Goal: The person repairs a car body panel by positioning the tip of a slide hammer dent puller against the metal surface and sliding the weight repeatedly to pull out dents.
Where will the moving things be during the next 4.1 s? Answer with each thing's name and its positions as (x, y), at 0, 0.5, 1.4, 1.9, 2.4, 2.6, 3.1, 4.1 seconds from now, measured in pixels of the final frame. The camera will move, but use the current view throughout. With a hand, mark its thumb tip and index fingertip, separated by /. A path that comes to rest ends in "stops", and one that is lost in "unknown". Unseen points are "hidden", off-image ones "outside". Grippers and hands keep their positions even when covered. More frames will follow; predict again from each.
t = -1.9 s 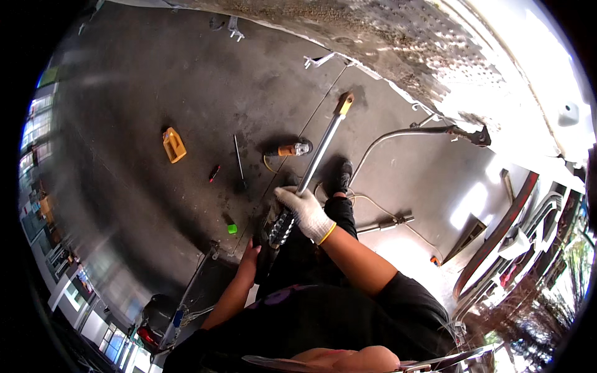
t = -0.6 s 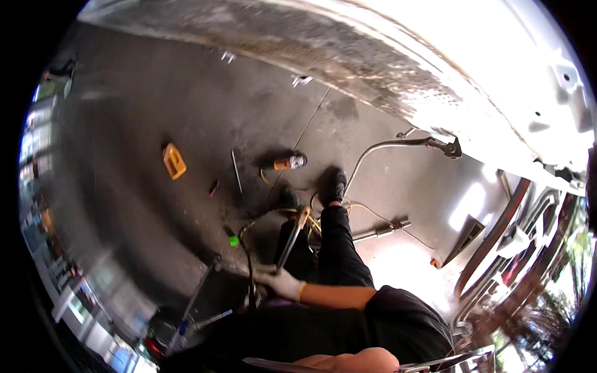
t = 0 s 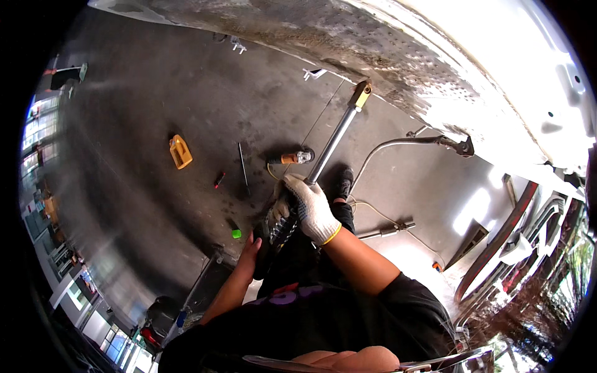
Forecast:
slide hammer dent puller: (312, 180) (313, 178) (301, 192) (314, 183) (306, 183) (316, 187) (303, 216) (302, 217)
left hand: (260, 239)/(254, 229) (261, 239)/(260, 227) (261, 251)/(261, 241) (271, 248)/(269, 237) (267, 242)/(265, 232) (276, 244)/(278, 237) (261, 270)/(261, 260) (260, 275)/(261, 263)
right hand: (288, 178)/(280, 189) (289, 179)/(283, 189) (280, 192)/(274, 197) (293, 183)/(285, 194) (290, 181)/(286, 194) (318, 134)/(313, 147) (280, 226)/(274, 229) (276, 229)/(276, 232)

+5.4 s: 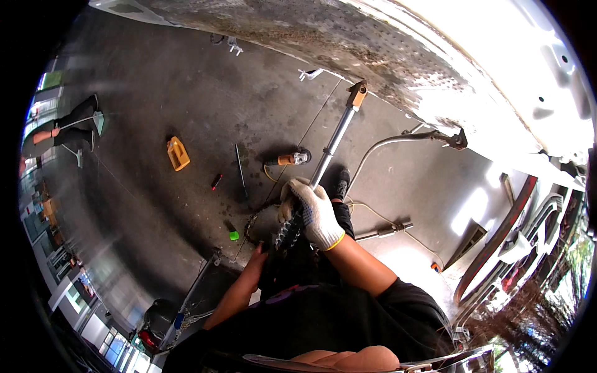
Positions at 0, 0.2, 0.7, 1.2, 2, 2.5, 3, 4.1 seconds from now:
slide hammer dent puller: (314, 182) (317, 180) (311, 182) (300, 193) (313, 186) (297, 244) (319, 189) (315, 191)
left hand: (269, 250)/(269, 240) (269, 249)/(269, 241) (258, 244)/(263, 237) (261, 257)/(263, 248) (267, 250)/(271, 240) (260, 268)/(262, 259) (261, 249)/(260, 237) (270, 249)/(272, 243)
right hand: (295, 181)/(286, 194) (293, 185)/(286, 195) (319, 137)/(313, 148) (278, 197)/(272, 205) (288, 193)/(281, 192) (264, 255)/(261, 252) (291, 187)/(283, 196) (333, 114)/(325, 134)

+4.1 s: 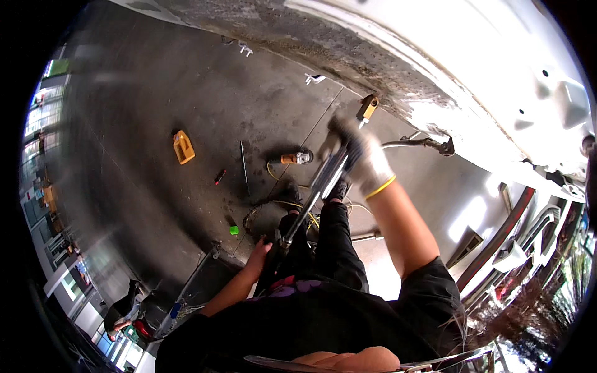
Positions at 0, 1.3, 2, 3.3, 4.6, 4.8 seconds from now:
slide hammer dent puller: (318, 191) (317, 179) (301, 251) (311, 182) (319, 186) (319, 186)
left hand: (272, 243)/(274, 239) (270, 244)/(272, 233) (255, 278)/(256, 271) (267, 245)/(269, 237) stops
right hand: (339, 123)/(331, 141) (295, 187)/(287, 197) (271, 256)/(269, 258) (296, 180)/(292, 188) (293, 189)/(290, 203) (293, 190)/(292, 204)

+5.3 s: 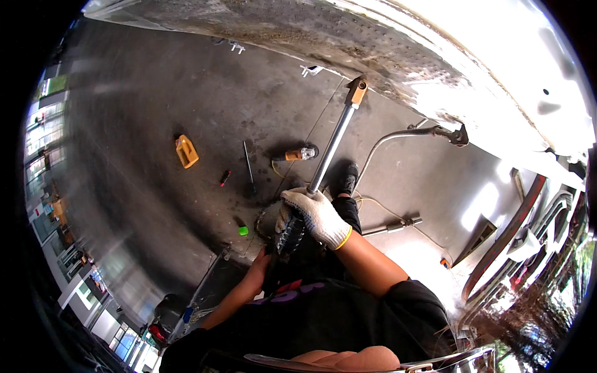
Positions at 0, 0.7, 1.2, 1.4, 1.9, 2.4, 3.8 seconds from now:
slide hammer dent puller: (314, 185) (310, 186) (305, 200) (312, 190) (318, 186) stops
left hand: (273, 253)/(276, 245) (271, 244)/(275, 238) (267, 260)/(272, 254) (277, 256)/(287, 264) (278, 255)/(289, 262) (276, 253)/(287, 255) (271, 249)/(272, 241)
right hand: (286, 193)/(282, 205) (326, 134)/(313, 144) (273, 216)/(270, 220) (283, 200)/(276, 207) (294, 189)/(294, 210) (291, 189)/(290, 210) (291, 191)/(289, 205)

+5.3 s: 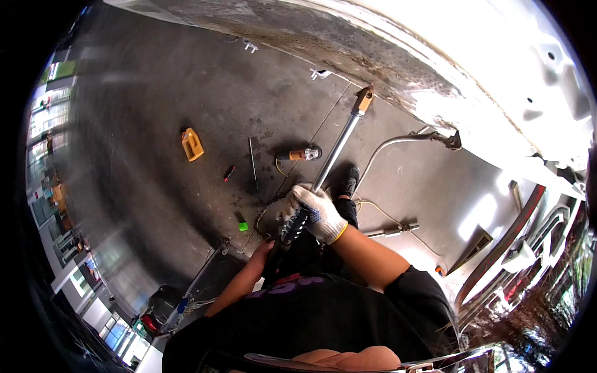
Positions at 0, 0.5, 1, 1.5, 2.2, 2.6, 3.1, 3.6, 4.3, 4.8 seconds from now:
slide hammer dent puller: (318, 185) (310, 247) (316, 183) (316, 184) (303, 190) (302, 195) (318, 181) stops
left hand: (273, 242)/(282, 243) (258, 264)/(265, 265) (274, 244)/(285, 252) (273, 243)/(283, 253) (268, 253)/(278, 256) (262, 255)/(265, 246) (274, 245)/(273, 237) stops
right hand: (296, 190)/(292, 198) (273, 266)/(273, 269) (291, 186)/(292, 205) (291, 188)/(285, 197) (284, 196)/(282, 208) (280, 205)/(273, 209) (296, 185)/(293, 198) stops

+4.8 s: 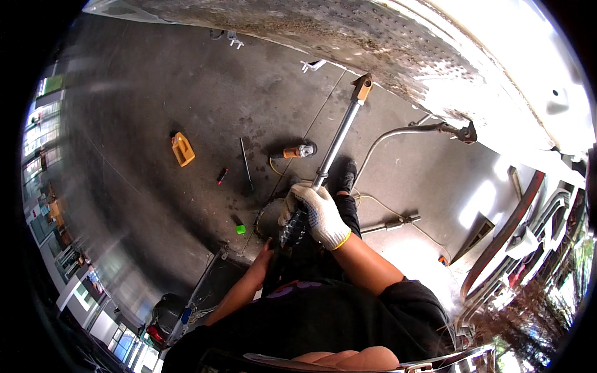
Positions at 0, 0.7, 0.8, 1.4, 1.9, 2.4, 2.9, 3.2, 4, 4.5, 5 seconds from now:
slide hammer dent puller: (319, 180) (317, 180) (321, 181) (314, 217) (319, 182) (318, 180) (318, 183) (314, 183) (313, 185) (318, 184) (319, 184)
left hand: (273, 251)/(273, 238) (274, 243)/(278, 232) (282, 244)/(286, 235) (272, 258)/(271, 247) (284, 246)/(286, 237) (283, 246)/(286, 240) (283, 247)/(287, 239) (276, 248)/(281, 243) (280, 251)/(280, 243) (280, 252)/(278, 242) (282, 249)/(286, 242)
right hand: (295, 188)/(293, 198) (293, 187)/(293, 201) (297, 185)/(297, 201) (283, 229)/(280, 234) (295, 187)/(296, 204) (295, 185)/(294, 200) (297, 191)/(296, 205) (321, 137)/(314, 151) (293, 190)/(292, 204) (297, 192)/(296, 208) (309, 191)/(304, 205)

